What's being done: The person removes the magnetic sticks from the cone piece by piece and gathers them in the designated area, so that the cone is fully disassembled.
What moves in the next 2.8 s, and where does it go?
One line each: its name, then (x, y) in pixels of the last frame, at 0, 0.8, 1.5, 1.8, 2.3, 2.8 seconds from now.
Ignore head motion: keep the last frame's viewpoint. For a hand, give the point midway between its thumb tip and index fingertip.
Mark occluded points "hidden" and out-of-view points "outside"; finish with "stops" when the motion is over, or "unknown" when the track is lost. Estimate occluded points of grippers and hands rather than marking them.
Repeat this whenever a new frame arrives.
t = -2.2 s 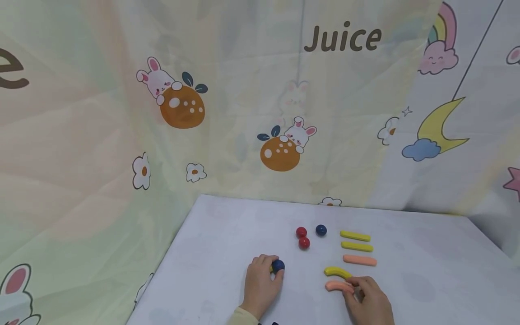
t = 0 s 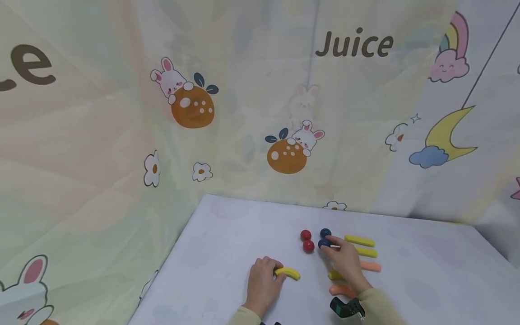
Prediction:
curved yellow magnetic stick: (288, 272) (290, 272) (288, 278) (305, 298) (341, 307) (345, 305)
left hand: (287, 273) (283, 266) (270, 260) stops
right hand: (327, 244) (324, 246) (295, 284) (311, 303) (349, 314) (355, 312)

